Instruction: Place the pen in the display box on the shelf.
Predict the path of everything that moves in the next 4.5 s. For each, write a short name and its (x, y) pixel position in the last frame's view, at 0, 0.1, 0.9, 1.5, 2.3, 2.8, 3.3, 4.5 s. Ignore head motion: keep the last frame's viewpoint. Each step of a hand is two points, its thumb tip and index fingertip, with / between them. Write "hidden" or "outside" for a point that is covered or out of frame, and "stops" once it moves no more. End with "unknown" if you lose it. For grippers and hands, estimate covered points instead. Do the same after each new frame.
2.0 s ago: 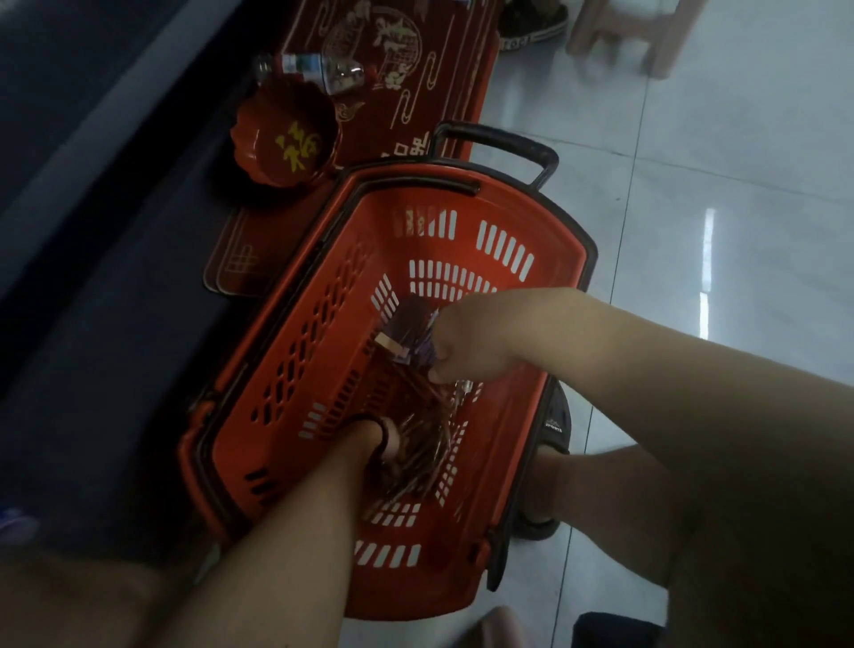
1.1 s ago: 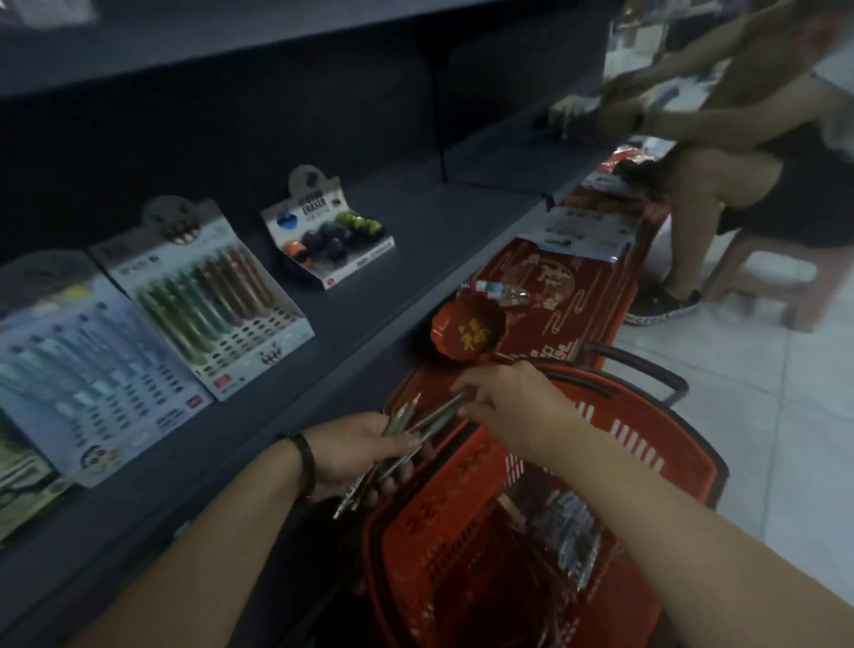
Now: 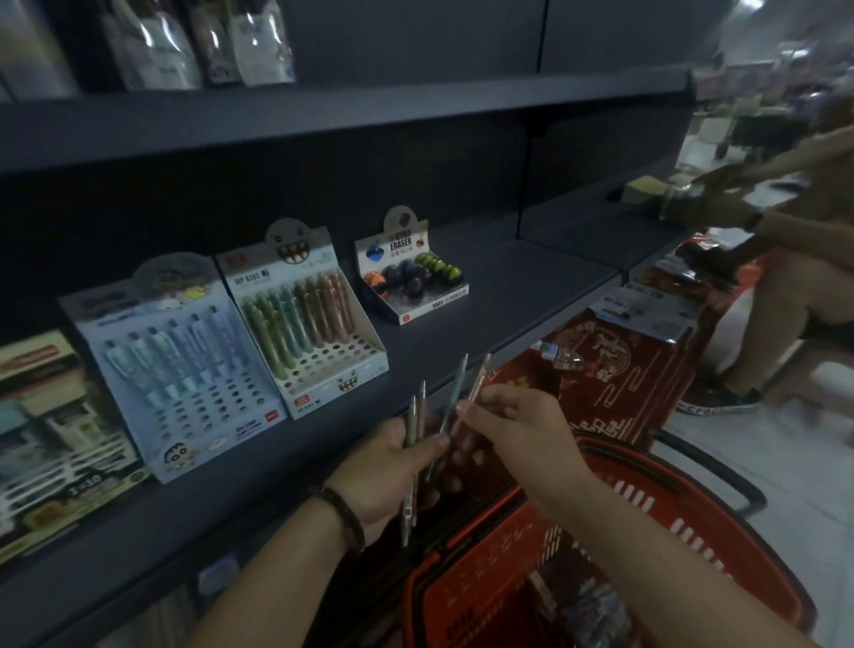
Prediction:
pink pen: (470, 398) (457, 386) (331, 316) (324, 311) hidden hidden hidden hidden
teal pen: (448, 412) (436, 404) (284, 350) (258, 354) (267, 333) (301, 325) (306, 295) hidden
brownish pink pen: (419, 448) (404, 438) (257, 396) (230, 408) (219, 407) (253, 409) (228, 423) (242, 364)
light green pen: (410, 470) (395, 465) (250, 391) (221, 404) (209, 411) (244, 414) (220, 424) (217, 387)
left hand: (446, 437)/(458, 436) (436, 434)/(446, 426) (283, 379)/(282, 365) (249, 383)/(260, 367) (242, 363)/(260, 351) (272, 374)/(287, 374) (232, 367)/(228, 385) (230, 347)/(240, 336)
right hand: (462, 404)/(459, 415) (455, 365)/(455, 381) (349, 277)/(344, 290) (330, 289)/(320, 288) (284, 330)/(288, 328) (294, 326)/(306, 324) (298, 274)/(304, 248) (282, 340)/(287, 355)

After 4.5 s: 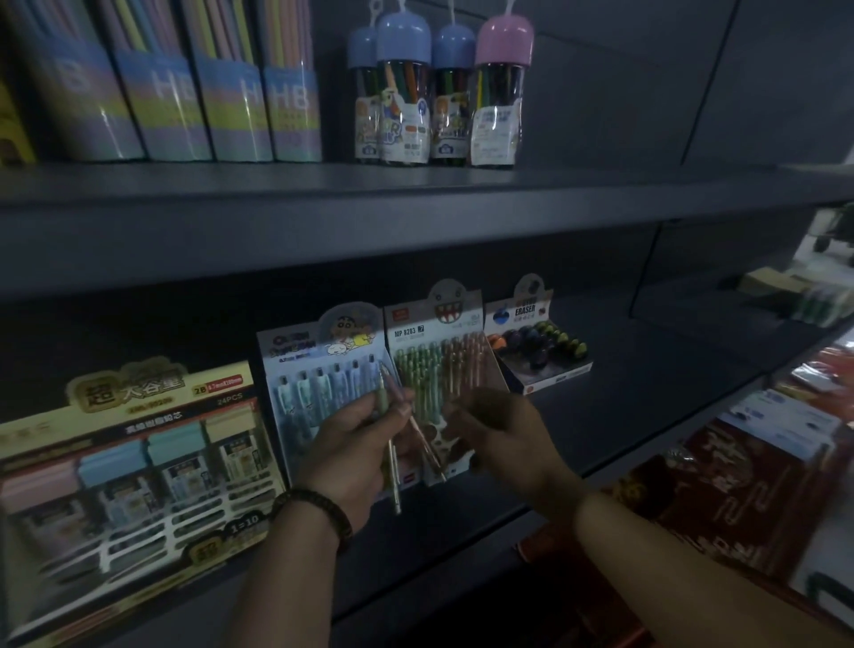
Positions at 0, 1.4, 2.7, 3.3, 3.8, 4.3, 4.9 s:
brownish pink pen: (416, 428) (493, 362) hidden hidden hidden hidden hidden
light green pen: (390, 448) (384, 419) (430, 416) (460, 392) (439, 391) (432, 398) hidden
left hand: (407, 408)/(416, 396) (391, 403)/(408, 405) (411, 406)/(421, 404) (441, 453)/(435, 444) (483, 507)/(446, 458) (487, 505)/(450, 465) (574, 537)/(570, 527)
right hand: (452, 407)/(451, 423) (514, 337)/(506, 326) (482, 432)/(481, 442) (494, 356)/(496, 351) (462, 352)/(455, 362) (443, 370)/(449, 380) (625, 541)/(642, 556)

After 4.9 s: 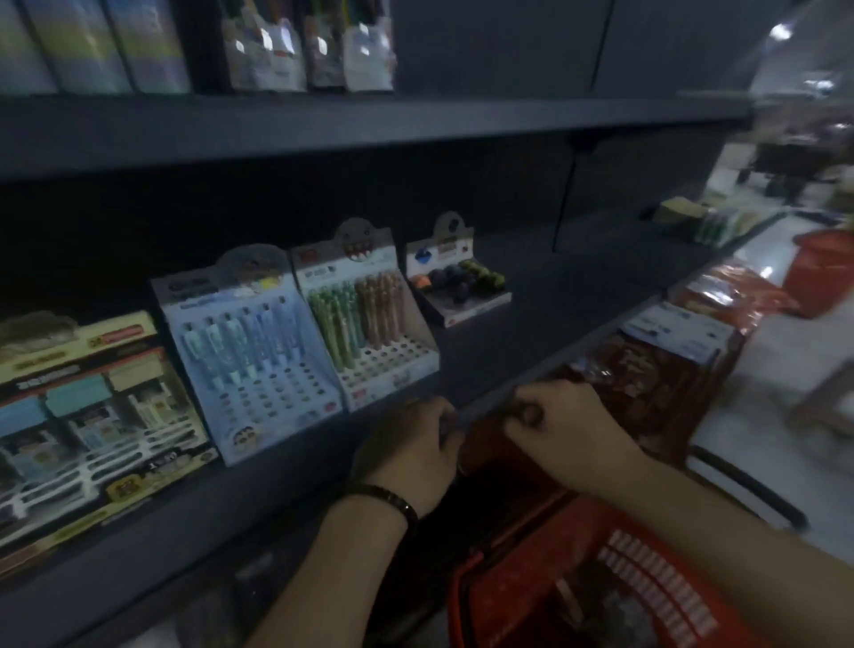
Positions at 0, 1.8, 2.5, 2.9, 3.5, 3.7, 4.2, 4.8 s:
pink pen: hidden hidden (604, 539) (524, 441) (505, 415) (522, 407) (447, 323) (390, 308)
teal pen: hidden hidden (593, 535) (513, 444) (453, 416) (453, 423) (385, 400) (326, 373)
teal pen: hidden hidden (588, 515) (502, 428) (438, 395) (442, 404) (379, 375) (310, 354)
left hand: (464, 428)/(461, 422) outside (615, 530)/(618, 534) (528, 429)/(541, 433) (463, 395)/(475, 397) (469, 406)/(479, 406) (395, 378)/(410, 375) (329, 367)/(342, 354)
right hand: (505, 425)/(518, 434) (704, 616)/(752, 647) (630, 481)/(641, 503) (536, 479)/(539, 493) (538, 436)/(535, 436) (558, 413)/(558, 401) (474, 293)/(483, 279) (403, 282)/(397, 281)

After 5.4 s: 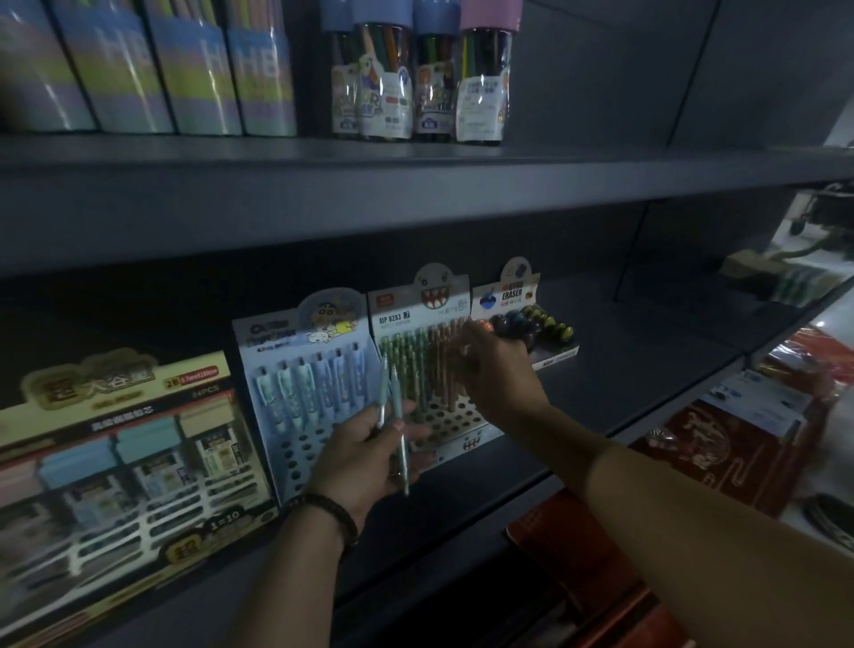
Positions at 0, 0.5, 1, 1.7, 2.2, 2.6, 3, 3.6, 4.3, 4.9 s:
teal pen: (399, 428) (410, 418) (444, 426) (471, 383) (446, 370) (431, 374) hidden hidden hidden hidden
teal pen: (383, 408) (385, 407) (366, 409) (373, 417) (386, 388) (374, 390) (383, 398) (422, 414) (473, 369) (438, 380)
left hand: (399, 419)/(416, 407) (406, 410)/(424, 404) (395, 407)/(413, 398) (399, 405)/(402, 439) (375, 408)/(398, 399) (376, 400)/(386, 392) (388, 397)/(383, 380) (385, 397)/(396, 396) (440, 445)/(422, 420) (481, 486)/(436, 441)
right hand: (465, 351)/(455, 345) (453, 448)/(451, 466) (494, 453)/(495, 448) (509, 344)/(506, 347) (465, 335)/(452, 336) (451, 344)/(442, 357) (451, 369)/(434, 381) (467, 430)/(468, 433) (495, 349)/(490, 337) (466, 353)/(447, 342)

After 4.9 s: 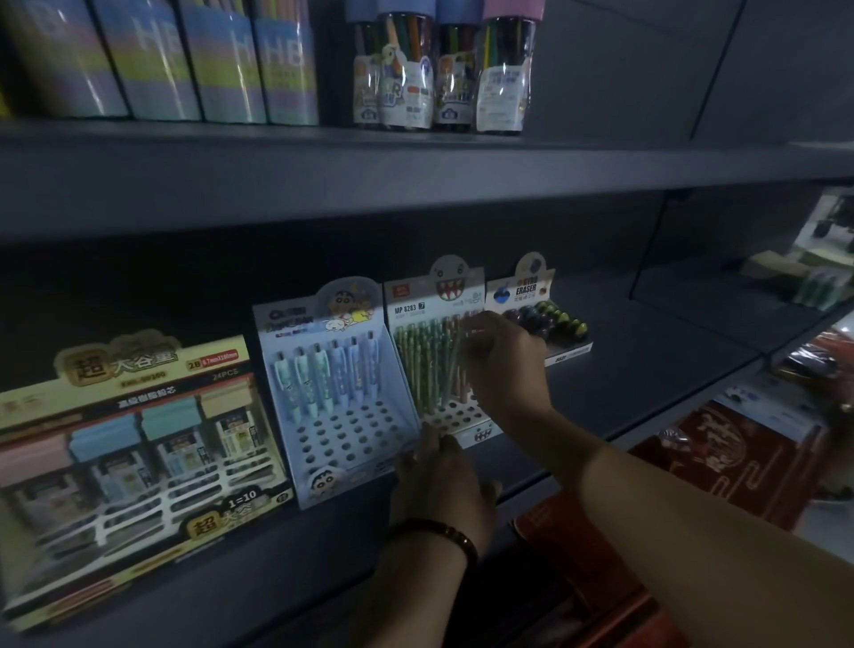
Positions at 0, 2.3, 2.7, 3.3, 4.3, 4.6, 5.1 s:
light green pen: hidden hidden hidden outside (679, 542) (683, 530) (676, 522)
light green pen: hidden hidden hidden outside (614, 519) (620, 530) (614, 537)
light green pen: hidden hidden hidden outside (604, 507) (610, 519) (600, 523)
right hand: (480, 344)/(461, 332) outside outside outside (685, 557)/(683, 561) (681, 544)/(677, 548) (700, 490)/(675, 498)

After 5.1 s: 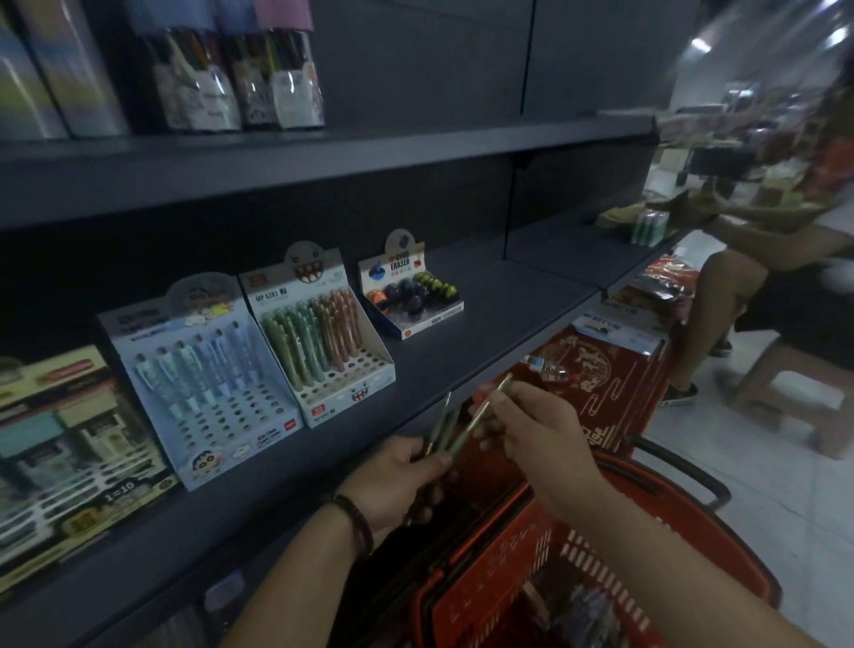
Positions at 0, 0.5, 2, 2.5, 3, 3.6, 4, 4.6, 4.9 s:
light green pen: (478, 418) (401, 328) (290, 362) hidden hidden hidden hidden hidden hidden
light green pen: (446, 444) (335, 373) (226, 385) (274, 378) (324, 382) (319, 337) (301, 339) (294, 354) hidden
light green pen: (435, 436) (328, 372) (213, 379) (257, 379) (253, 377) (251, 374) (247, 363) (255, 377) (264, 381)
left hand: (447, 456)/(455, 465) (349, 378)/(364, 385) (241, 391)/(253, 374) (280, 387)/(296, 378) (277, 376)/(294, 367) (260, 381)/(276, 397) (252, 372)/(263, 389) (255, 361)/(262, 366) (262, 370)/(269, 374)
right hand: (490, 391)/(477, 402) (409, 316)/(406, 315) (296, 341)/(286, 327) (312, 413)/(323, 403) (370, 383)/(367, 388) (348, 307)/(354, 300) (326, 312)/(313, 311) (306, 327)/(295, 311) (312, 374)/(316, 383)

